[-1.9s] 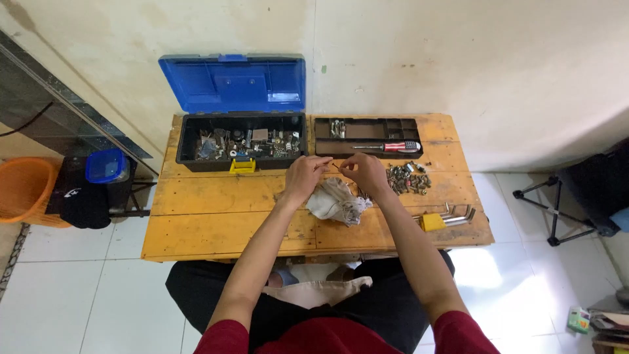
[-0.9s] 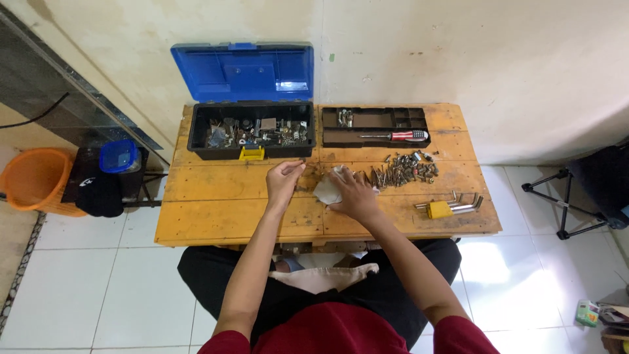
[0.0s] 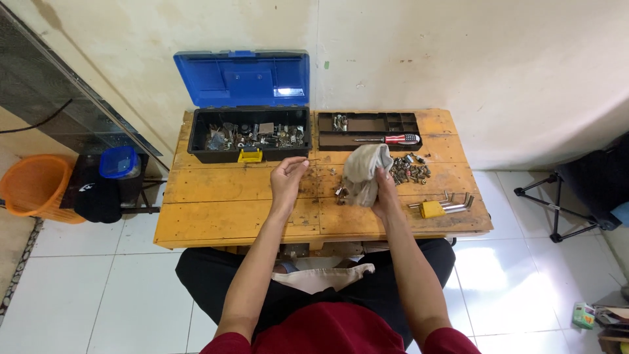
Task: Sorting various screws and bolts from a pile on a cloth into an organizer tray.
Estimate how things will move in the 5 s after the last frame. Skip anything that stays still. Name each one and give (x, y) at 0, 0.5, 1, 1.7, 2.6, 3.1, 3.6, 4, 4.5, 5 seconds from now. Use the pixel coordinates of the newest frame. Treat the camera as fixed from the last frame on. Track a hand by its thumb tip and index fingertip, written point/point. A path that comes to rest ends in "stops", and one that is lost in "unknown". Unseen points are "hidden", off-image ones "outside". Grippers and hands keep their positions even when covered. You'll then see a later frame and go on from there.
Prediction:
off-white cloth rag: (365, 171) (350, 181) (347, 181) (339, 162) (341, 174) (343, 172) (342, 162) (346, 162) (348, 160) (352, 158)
thin metal screw: (310, 161) (336, 165) (335, 167) (322, 163) (324, 166) (325, 168) (324, 160) (320, 161) (321, 158) (327, 155)
left hand: (308, 164)/(306, 158) (334, 167)/(334, 162) (331, 170)/(331, 167) (322, 163)/(320, 162) (322, 166)/(320, 165) (322, 167)/(319, 166) (322, 163)/(319, 160) (316, 161)/(314, 159) (318, 160)/(317, 158) (321, 155)/(322, 152)
right hand: (376, 162)/(368, 156) (348, 178)/(353, 166) (341, 182)/(350, 165) (342, 179)/(331, 157) (332, 194)/(332, 170) (335, 184)/(338, 172) (337, 174)/(337, 170) (342, 173)/(340, 164) (339, 176)/(334, 168) (349, 169)/(344, 161)

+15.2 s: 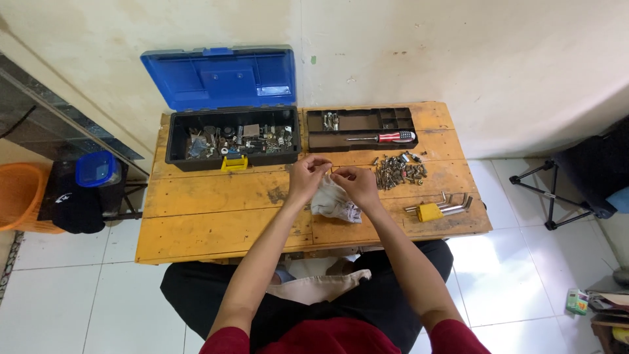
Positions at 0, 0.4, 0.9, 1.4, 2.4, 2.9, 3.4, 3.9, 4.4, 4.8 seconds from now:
off-white cloth rag: (335, 200) (335, 200) (335, 200) (335, 200) (335, 200) (335, 200) (335, 200) (335, 200) (335, 200) (329, 182)
thin metal screw: (330, 171) (351, 124) hidden hidden hidden hidden hidden hidden hidden hidden
thin metal screw: hidden hidden hidden hidden hidden hidden hidden (338, 153) (326, 156) (313, 160)
left hand: (331, 165)/(331, 161) (332, 117)/(351, 113) (334, 116)/(344, 114) (336, 119)/(345, 114) (321, 132)/(327, 135) (319, 159)/(321, 163) (318, 158)/(319, 163) (325, 151)/(327, 145) (322, 153)/(326, 150) (303, 158)/(305, 157)
right hand: (332, 178)/(332, 175) (349, 127)/(349, 125) (347, 116)/(353, 120) (343, 122)/(355, 123) (369, 148)/(366, 146) (369, 159)/(370, 161) (362, 161)/(375, 159) (347, 157)/(346, 152) (329, 161)/(328, 157) (321, 200)/(318, 168)

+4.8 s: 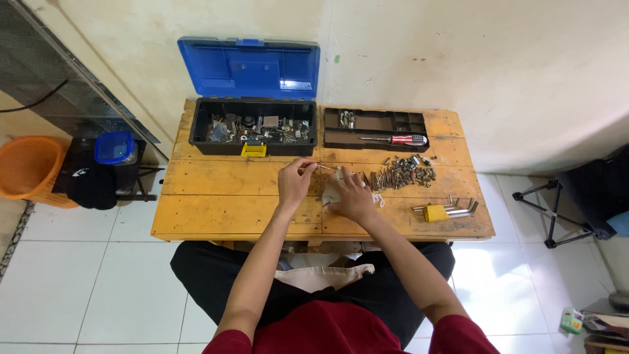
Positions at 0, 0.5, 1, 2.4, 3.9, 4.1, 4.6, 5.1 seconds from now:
off-white cloth rag: (339, 191) (342, 193) (353, 165) (352, 170) (346, 171) (344, 175) (350, 176) (347, 170)
thin metal screw: (323, 167) (317, 165) (330, 165) (328, 164) (336, 165) stops
left hand: (314, 164)/(316, 163) (310, 166)/(310, 163) (323, 165)/(326, 163) (321, 166)/(324, 162) (330, 165)/(332, 164) (332, 169)/(334, 167) (327, 164)/(329, 161) (332, 163)/(333, 161)
right hand: (328, 208)/(328, 176) (334, 202)/(335, 172) (345, 172)/(352, 149) (351, 178)/(352, 156) (344, 185)/(344, 162) (339, 188)/(344, 163) (341, 183)/(346, 165) (343, 175)/(345, 159)

